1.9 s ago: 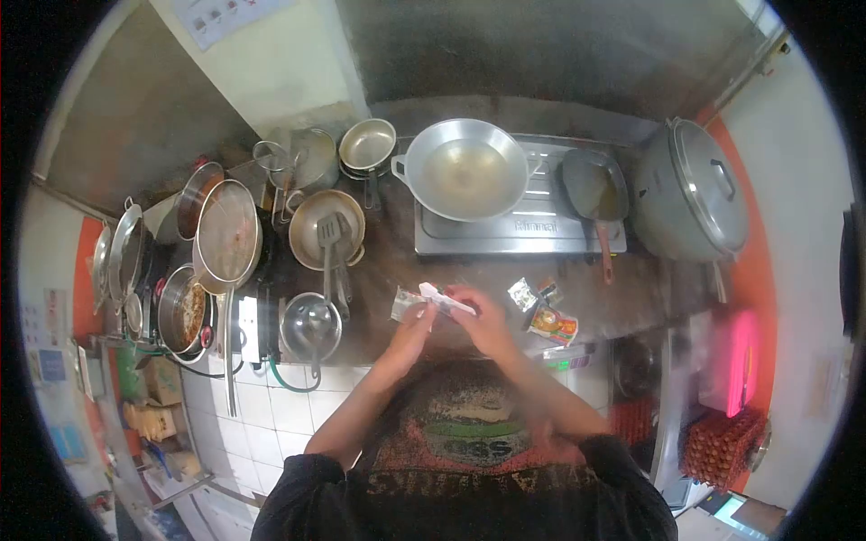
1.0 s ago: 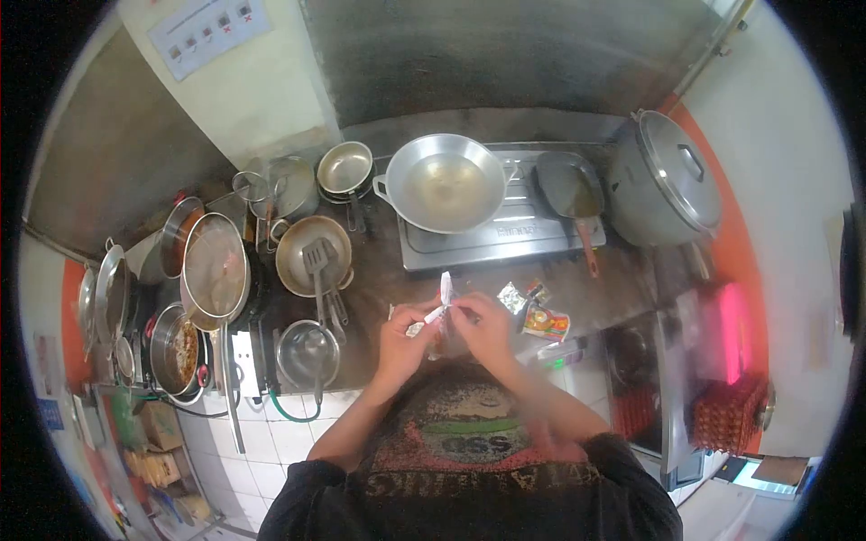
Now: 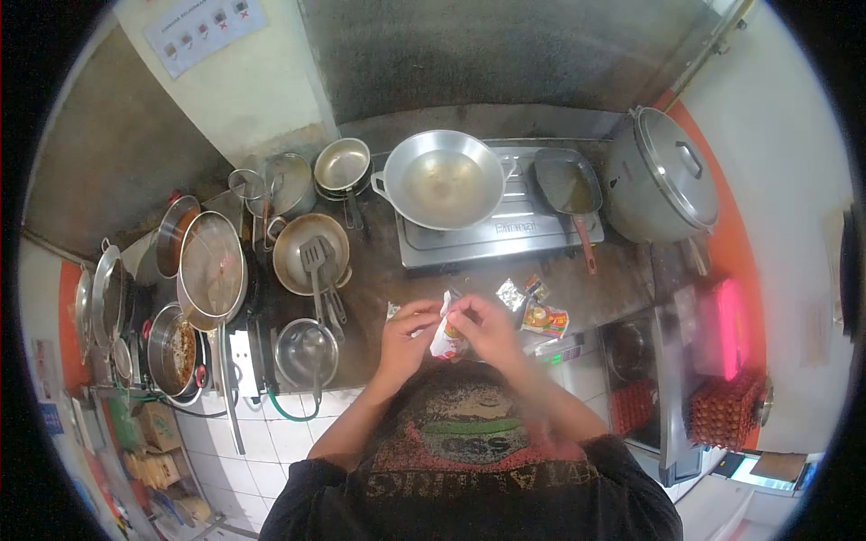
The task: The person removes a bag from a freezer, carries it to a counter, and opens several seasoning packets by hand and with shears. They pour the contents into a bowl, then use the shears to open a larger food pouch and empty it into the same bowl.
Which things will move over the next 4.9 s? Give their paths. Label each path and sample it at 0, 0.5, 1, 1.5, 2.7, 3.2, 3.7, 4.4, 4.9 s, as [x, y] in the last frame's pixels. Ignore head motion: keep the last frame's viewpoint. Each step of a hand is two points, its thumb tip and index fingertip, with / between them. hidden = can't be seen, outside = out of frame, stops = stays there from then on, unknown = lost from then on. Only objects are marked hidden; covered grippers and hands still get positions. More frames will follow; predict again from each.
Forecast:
instant noodle packet: [445, 333] [440, 345] [446, 332] [435, 322] [443, 356] [443, 356] [442, 363] [464, 323] [536, 317]
clear oil and sauce sachet: hidden hidden hidden hidden [453, 341] [523, 294] [538, 287] hidden hidden
left hand: [437, 326]/[441, 317] [420, 334]/[420, 335] [433, 327]/[430, 327] [417, 312]/[417, 310] [423, 329]/[450, 342] [419, 327]/[447, 341] [426, 332]/[449, 343] [440, 307]/[460, 313] [442, 312]/[461, 321]
right hand: [452, 316]/[451, 313] [467, 332]/[465, 332] [462, 309]/[461, 301] [442, 340]/[442, 329] [471, 337]/[469, 333] [521, 323]/[514, 307] [457, 361]/[452, 351] [492, 321]/[480, 325] [541, 332]/[538, 324]

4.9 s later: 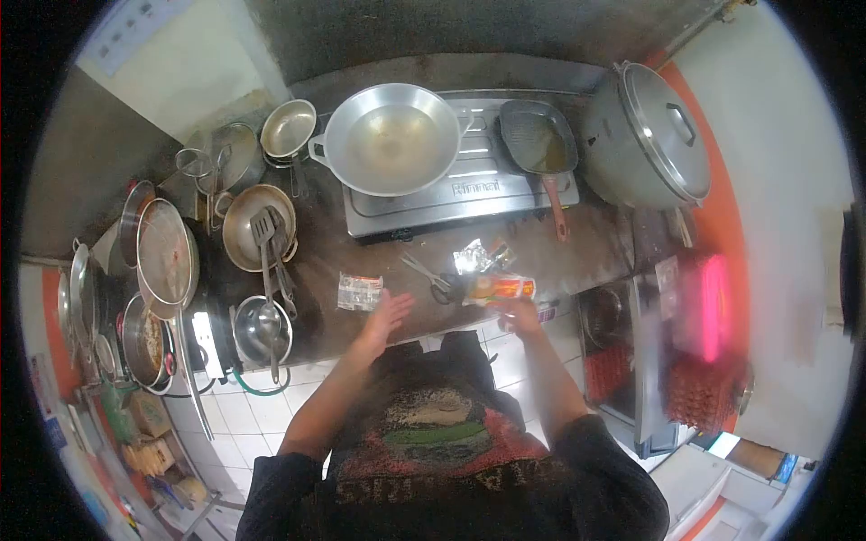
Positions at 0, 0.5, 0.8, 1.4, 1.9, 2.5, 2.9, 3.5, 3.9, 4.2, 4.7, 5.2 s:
instant noodle packet: [495, 289] [512, 285] [510, 285] [507, 293] stops
instant noodle packet: [360, 292] [362, 291] [368, 292] [365, 314] [352, 323] [370, 312] [374, 328] [364, 315] [369, 313] [378, 310] [379, 313] [364, 311]
left hand: [384, 289]/[410, 296] [350, 292]/[333, 288] [353, 294]/[350, 294] [359, 311]/[362, 305] [345, 305]/[347, 308] [365, 312]/[366, 304] [360, 319]/[357, 319] [352, 309]/[352, 308] [362, 314]/[359, 314] [364, 314]/[362, 314] [358, 309]/[359, 309] [344, 297]/[347, 293]
right hand: [502, 304]/[501, 295] [528, 300]/[535, 298] [511, 306]/[517, 298] [369, 314]/[370, 303] [362, 328]/[365, 324] [380, 310]/[382, 299] [386, 319]/[389, 304] [379, 319]/[387, 306] [387, 302]/[392, 291] [401, 285]/[398, 275] [397, 297]/[394, 283] [372, 344]/[372, 334]

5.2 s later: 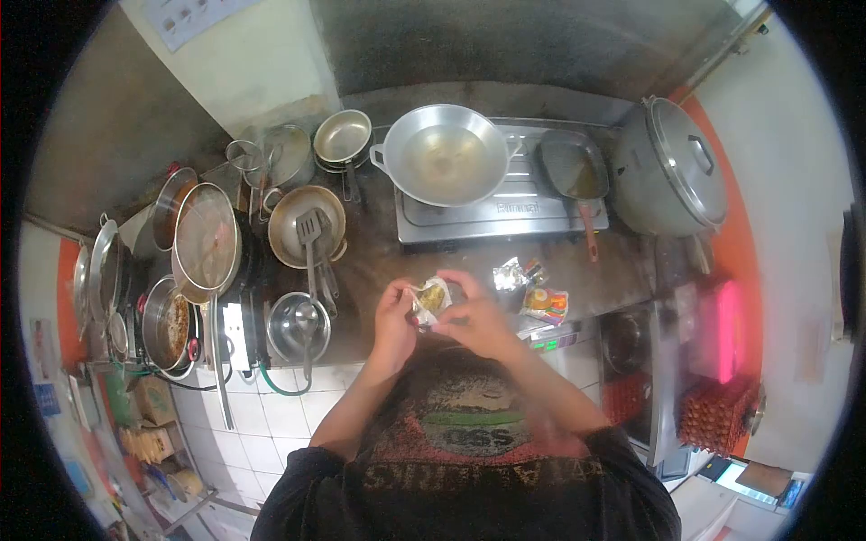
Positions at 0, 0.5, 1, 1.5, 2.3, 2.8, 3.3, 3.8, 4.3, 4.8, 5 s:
instant noodle packet: [432, 300] [429, 325] [431, 351] [439, 351] [446, 346] [443, 347] [445, 359] [446, 353] [525, 312] [540, 303] [549, 305]
silver foil seasoning sachets: [507, 275] [507, 275] [507, 275] [507, 275] [507, 275] [507, 275] [507, 275] [498, 297] [506, 274] stops
left hand: [408, 289]/[411, 285] [433, 304]/[434, 305] [426, 321]/[422, 326] [433, 329]/[433, 334] [429, 328]/[440, 346] [441, 326]/[444, 346] [442, 336]/[441, 354] [429, 337]/[435, 357] [522, 315]/[516, 301] [546, 298]/[535, 283] [555, 303]/[543, 294]
right hand: [438, 331]/[439, 321] [445, 330]/[445, 324] [444, 359]/[446, 349] [452, 360]/[446, 348] [531, 288]/[529, 284] [464, 358]/[457, 346] [468, 365]/[463, 355] [521, 289]/[516, 287] [540, 311]/[530, 304] [553, 307]/[561, 299] [564, 305]/[567, 299]

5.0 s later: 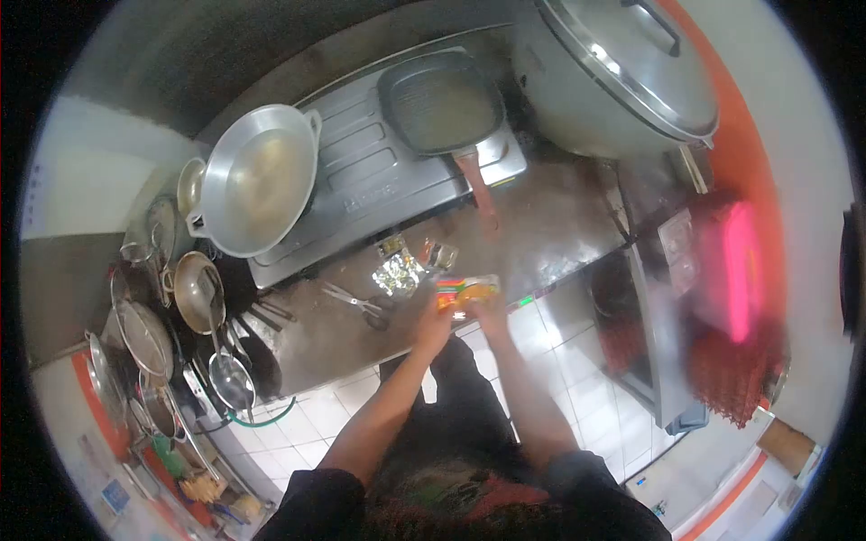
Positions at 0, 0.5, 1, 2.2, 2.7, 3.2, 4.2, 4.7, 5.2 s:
instant noodle packet: [467, 293] [482, 287] stops
silver foil seasoning sachets: [398, 273] [398, 273] [368, 336] [385, 313] [369, 331] [310, 360] [321, 342] [290, 376] [301, 371]
clear oil and sauce sachet: hidden hidden hidden [415, 275] [397, 322] [321, 351] [323, 402] [325, 431] [325, 431]
left hand: [455, 306]/[443, 292] [388, 283]/[375, 267] [360, 339]/[357, 338] [376, 325]/[364, 326] [357, 341]/[359, 340] [298, 388]/[297, 383] [304, 411]/[296, 399] [251, 411]/[251, 397] [255, 389]/[238, 364]
right hand: [470, 305]/[480, 289] [489, 282]/[496, 266] [411, 282]/[416, 271] [420, 287]/[424, 277] [407, 325]/[410, 316] [339, 341]/[339, 317] [329, 367]/[326, 347] [315, 365]/[313, 351] [296, 394]/[291, 384]

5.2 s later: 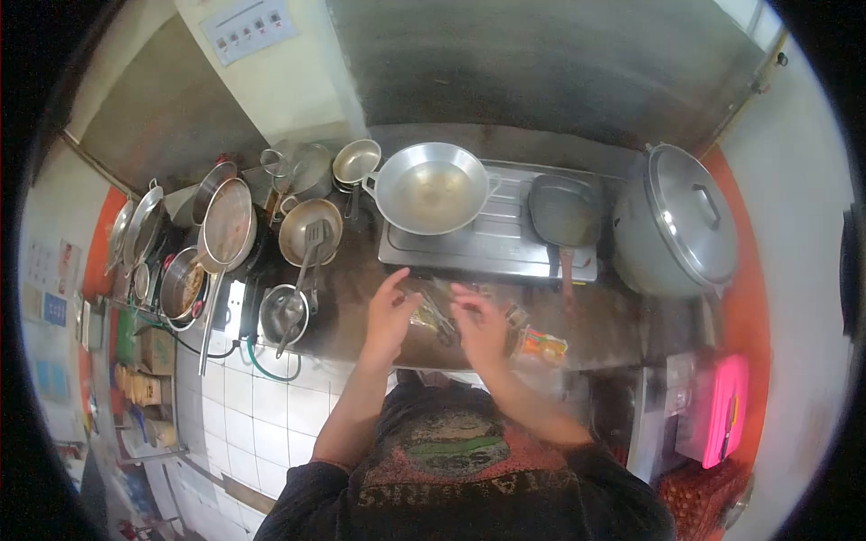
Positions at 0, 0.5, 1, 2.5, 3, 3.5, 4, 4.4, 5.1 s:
silver foil seasoning sachets: [428, 314] [441, 309] [434, 303] [436, 343] [424, 355] [359, 345] [395, 328] [431, 336] [436, 331]
left hand: [416, 294]/[409, 274] [429, 304]/[424, 289] [432, 311]/[430, 300] [434, 354]/[434, 352] [408, 345]/[412, 354] [391, 331]/[395, 327] [409, 331]/[410, 335] [416, 323]/[423, 328] [424, 328]/[429, 324]
right hand: [457, 308]/[457, 300] [455, 313]/[454, 294] [447, 308]/[448, 285] [441, 345]/[441, 327] [457, 327]/[464, 303] [468, 342]/[469, 325] [472, 343]/[469, 332] [461, 334]/[460, 326] [445, 322]/[447, 294]

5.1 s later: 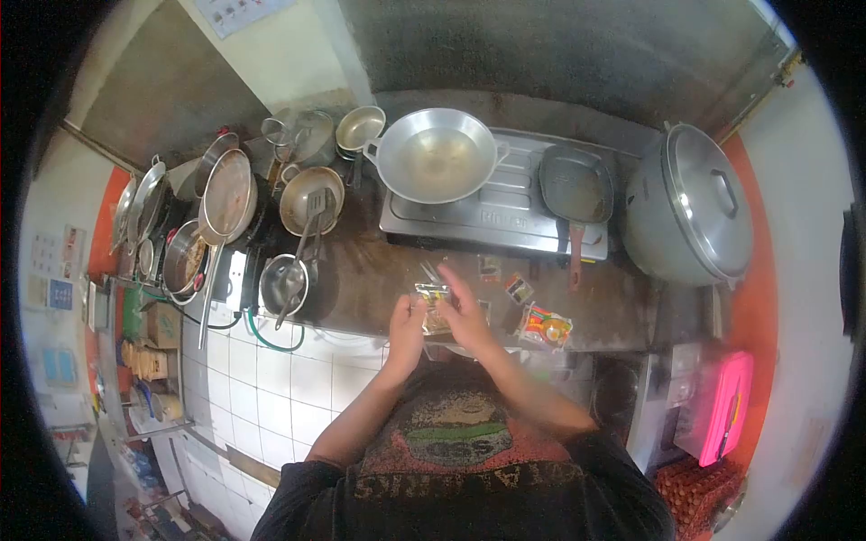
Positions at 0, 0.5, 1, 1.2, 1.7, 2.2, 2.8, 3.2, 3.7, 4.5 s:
silver foil seasoning sachets: [433, 307] [438, 307] [431, 308] [433, 310] [441, 321] [394, 332] [407, 355] [354, 352] [272, 333] [258, 292]
left hand: [420, 303]/[426, 299] [429, 306]/[434, 297] [424, 305]/[431, 300] [427, 309]/[432, 305] [427, 309]/[431, 316] [388, 320]/[381, 326] [406, 346]/[399, 350] [347, 342]/[345, 340] [267, 325]/[265, 327] [260, 296]/[266, 288]
right hand: [441, 298]/[445, 268] [437, 304]/[448, 270] [443, 305]/[444, 281] [443, 307]/[446, 284] [446, 315]/[448, 296] [499, 317]/[502, 300] [420, 349]/[411, 329] [360, 335]/[363, 330] [271, 324]/[278, 318] [266, 294]/[272, 285]

